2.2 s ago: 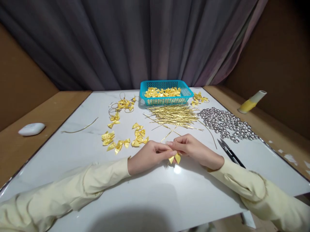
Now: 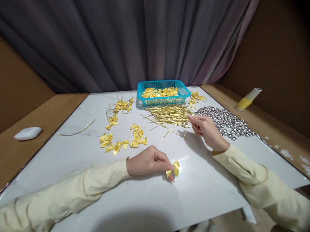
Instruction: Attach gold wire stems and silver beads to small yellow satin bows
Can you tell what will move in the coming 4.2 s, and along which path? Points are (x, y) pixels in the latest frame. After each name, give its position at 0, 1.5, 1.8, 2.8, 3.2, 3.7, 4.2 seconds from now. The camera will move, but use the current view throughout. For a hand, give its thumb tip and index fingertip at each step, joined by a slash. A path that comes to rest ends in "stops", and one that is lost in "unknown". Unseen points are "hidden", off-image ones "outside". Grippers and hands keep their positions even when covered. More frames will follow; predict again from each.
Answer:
small yellow satin bow: (173, 169) (172, 157) (171, 153) (169, 151) (169, 151) (169, 153) (167, 149)
thin needle with yellow thread: (188, 116) (190, 115) (188, 117) (184, 122) hidden hidden hidden
left hand: (175, 168)/(176, 177) (172, 157)/(174, 164) (171, 153)/(172, 161) (169, 151)/(169, 155) (170, 151)/(168, 151) (170, 148)/(171, 154) (167, 145)/(166, 149)
right hand: (188, 116)/(201, 129) (189, 115)/(196, 127) (188, 116)/(194, 131) (184, 120)/(189, 135) (172, 142)/(177, 153) (170, 147)/(175, 156) (173, 140)/(179, 152)

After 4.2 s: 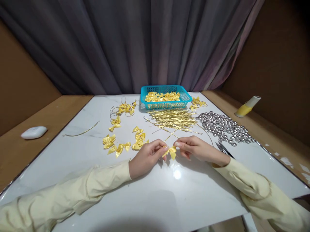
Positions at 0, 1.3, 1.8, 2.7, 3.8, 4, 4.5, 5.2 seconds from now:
small yellow satin bow: (170, 152) (198, 171) (252, 172) (253, 163) (251, 164) (250, 164) (239, 163) (168, 164)
silver bead: hidden hidden hidden hidden hidden hidden (226, 134) (172, 141)
thin needle with yellow thread: hidden (212, 137) (251, 143) hidden hidden hidden (228, 129) (171, 137)
left hand: (169, 148)/(168, 152) (194, 168)/(195, 175) (249, 172)/(246, 172) (248, 160)/(248, 160) (245, 163)/(244, 162) (243, 162)/(244, 162) (234, 160)/(233, 163) (165, 159)/(166, 167)
right hand: (176, 144)/(181, 156) (228, 144)/(212, 140) (258, 145)/(249, 146) (257, 141)/(256, 142) (230, 141)/(230, 141) (229, 138)/(231, 141) (228, 126)/(225, 134) (174, 137)/(172, 143)

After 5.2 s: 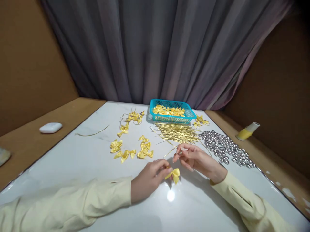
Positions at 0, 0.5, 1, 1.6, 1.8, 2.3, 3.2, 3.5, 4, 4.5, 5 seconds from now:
small yellow satin bow: (173, 174) (174, 172) (178, 178) (178, 178) (177, 178) (178, 179) (177, 171) (178, 173) (177, 173) (177, 173) (178, 178)
silver bead: (180, 153) (182, 152) (176, 164) (176, 166) (175, 167) (174, 165) (172, 160) (172, 162) (172, 161) (172, 162) (174, 166)
thin needle with yellow thread: (180, 148) (182, 147) hidden hidden hidden hidden (176, 161) (180, 155) (188, 144) (194, 141) (185, 170)
left hand: (171, 169)/(171, 177) (173, 167)/(172, 174) (176, 172)/(177, 176) (176, 172)/(175, 177) (176, 172)/(175, 180) (176, 173)/(175, 180) (171, 167)/(172, 173) (173, 170)/(173, 175) (172, 168)/(173, 173) (172, 168)/(173, 173) (172, 175)/(177, 179)
right hand: (182, 149)/(180, 154) (182, 147)/(182, 152) (176, 167)/(179, 170) (173, 161)/(176, 168) (174, 160)/(177, 168) (174, 162)/(174, 164) (180, 150)/(166, 161) (186, 144)/(177, 146) (191, 142)/(186, 142) (197, 141)/(192, 144) (187, 174)/(195, 187)

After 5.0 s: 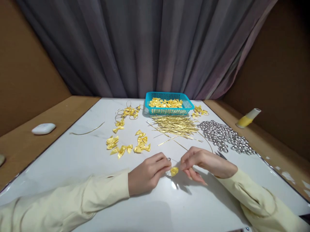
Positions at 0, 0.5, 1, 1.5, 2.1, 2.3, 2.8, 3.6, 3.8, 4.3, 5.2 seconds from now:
small yellow satin bow: (173, 171) (174, 171) (172, 172) (173, 173) (173, 176) (173, 176) (173, 175) (173, 175) (173, 174) (172, 170) (171, 164)
thin needle with yellow thread: (180, 162) (180, 163) (173, 164) hidden hidden hidden hidden (170, 159) (170, 157) (172, 152) (177, 147)
left hand: (167, 168)/(172, 172) (167, 169)/(172, 173) (167, 168)/(173, 172) (167, 170)/(174, 174) (168, 173)/(177, 177) (168, 173)/(177, 177) (166, 174)/(174, 176) (166, 173)/(170, 178) (168, 173)/(171, 176) (168, 167)/(173, 172) (167, 161)/(169, 166)
right hand: (182, 167)/(190, 179) (183, 168)/(191, 180) (175, 165)/(179, 179) (172, 169)/(177, 167) (173, 159)/(172, 161) (173, 156)/(168, 158) (170, 168)/(163, 164) (174, 162)/(168, 167) (174, 157)/(170, 161) (176, 153)/(172, 155) (185, 156)/(179, 153)

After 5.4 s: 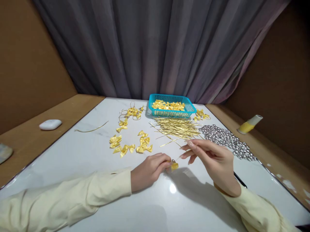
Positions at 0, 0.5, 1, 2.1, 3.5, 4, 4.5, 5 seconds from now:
small yellow satin bow: (174, 166) (175, 166) (171, 160) (170, 165) (171, 164) (172, 164) (173, 162) (173, 158)
silver bead: (173, 161) (175, 162) (171, 161) hidden (170, 167) (171, 166) (172, 164) (172, 159)
thin needle with yellow thread: (186, 141) (186, 147) (181, 168) (190, 135) (182, 137) (190, 134) stops
left hand: (169, 162)/(171, 168) (169, 166)/(176, 167) (169, 159)/(176, 157) (174, 169)/(176, 166) (173, 162)/(175, 165) (174, 162)/(175, 165) (174, 160)/(173, 159) (173, 157)/(172, 157)
right hand: (193, 148)/(189, 147) (192, 153)/(188, 151) (191, 175)/(184, 174) (195, 141)/(191, 140) (190, 137)/(185, 136) (193, 136)/(191, 134) (195, 136)/(196, 138) (197, 132)/(194, 134)

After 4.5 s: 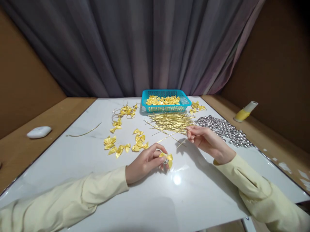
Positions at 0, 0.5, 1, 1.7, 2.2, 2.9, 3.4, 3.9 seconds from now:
thin needle with yellow thread: (186, 128) (185, 129) (187, 129) (177, 152) (176, 154) (175, 153) (179, 151) (177, 154)
right hand: (188, 131)/(190, 132) (190, 126)/(188, 129) (189, 130)/(190, 131) (189, 155)/(183, 160) (193, 159)/(187, 162) (187, 156)/(180, 159) (193, 156)/(185, 157) (191, 157)/(183, 160)

